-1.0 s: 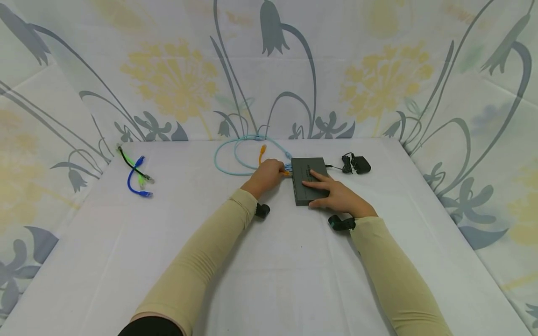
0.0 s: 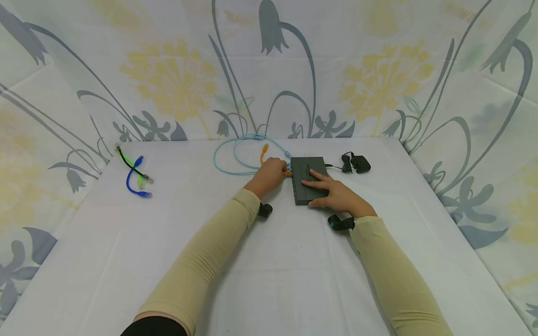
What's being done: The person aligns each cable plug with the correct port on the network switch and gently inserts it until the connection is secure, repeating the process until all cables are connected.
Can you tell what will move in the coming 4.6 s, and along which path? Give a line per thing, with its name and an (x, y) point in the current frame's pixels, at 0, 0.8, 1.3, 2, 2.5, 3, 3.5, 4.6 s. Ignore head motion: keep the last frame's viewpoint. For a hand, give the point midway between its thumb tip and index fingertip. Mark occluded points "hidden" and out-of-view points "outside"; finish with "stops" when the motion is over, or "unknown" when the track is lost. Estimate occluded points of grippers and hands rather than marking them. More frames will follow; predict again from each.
left hand: (288, 173) (289, 172) (289, 173) (284, 172) (276, 172) (267, 173) (256, 174) (225, 175)

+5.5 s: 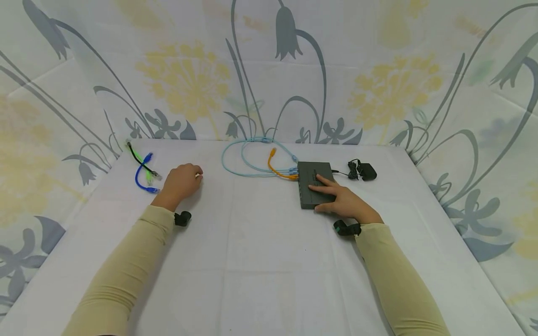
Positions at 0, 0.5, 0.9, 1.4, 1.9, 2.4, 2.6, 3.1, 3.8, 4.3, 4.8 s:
left hand: (205, 175) (192, 175) (183, 175) (173, 173) (165, 172) (162, 173) (163, 174) (166, 175) (171, 162) (174, 159) (185, 161)

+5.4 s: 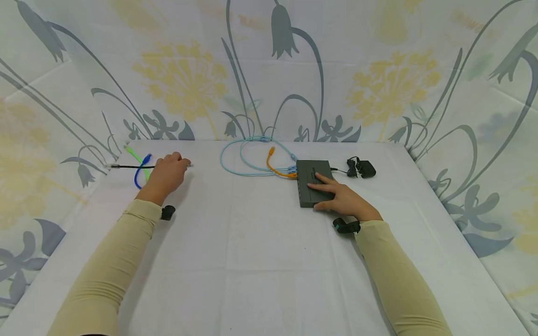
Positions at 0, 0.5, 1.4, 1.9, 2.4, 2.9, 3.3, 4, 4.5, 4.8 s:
short black network cable: (150, 167) (156, 169) (169, 172) (182, 172) (194, 171) (208, 174) (215, 176) (227, 179) (233, 180) (237, 181)
left hand: (192, 167) (199, 166) (211, 169) (222, 171) (235, 173) (247, 177) (254, 178) (265, 180) (272, 181) (275, 181)

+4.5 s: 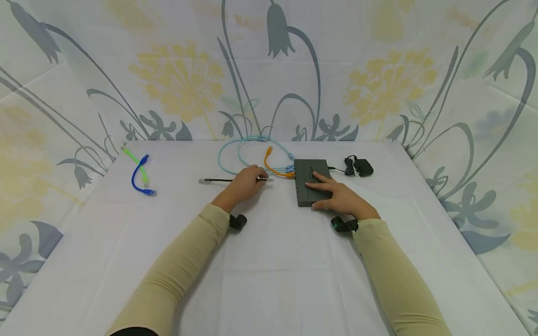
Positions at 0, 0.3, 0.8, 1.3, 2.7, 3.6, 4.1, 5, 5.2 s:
short black network cable: (230, 180) (234, 181) (239, 181) (243, 180) (253, 180) (256, 178) stops
left hand: (269, 180) (273, 180) (280, 180) (284, 178) (289, 178) stops

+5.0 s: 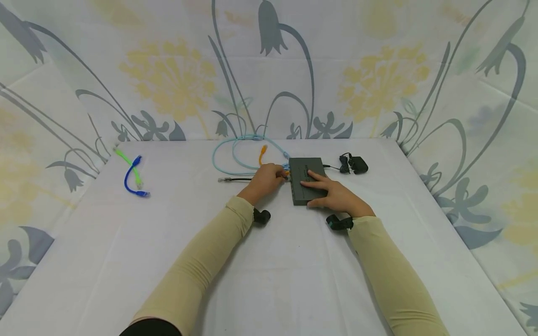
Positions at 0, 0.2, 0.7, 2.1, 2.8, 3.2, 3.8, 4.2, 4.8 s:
left hand: (288, 178) (286, 178) (276, 178) (250, 179) (234, 178) (221, 178) (198, 180) (184, 182) (167, 186)

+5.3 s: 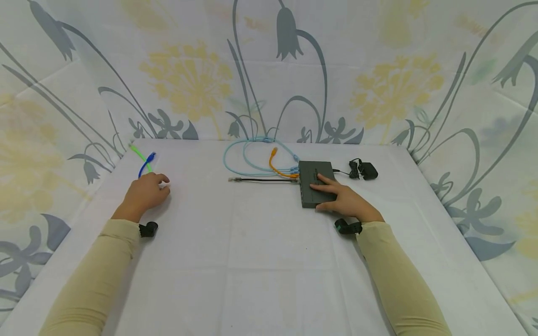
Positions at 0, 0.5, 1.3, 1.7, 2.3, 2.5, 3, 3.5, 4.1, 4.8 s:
short dark blue network cable: (140, 174) (140, 173) (140, 173) (142, 171) (152, 171) (155, 172) (164, 170) (170, 168) (189, 166) (192, 155)
left hand: (172, 184) (166, 187) (165, 187) (170, 184) (181, 182) (184, 182) (191, 182) (195, 183) (197, 168) (198, 158)

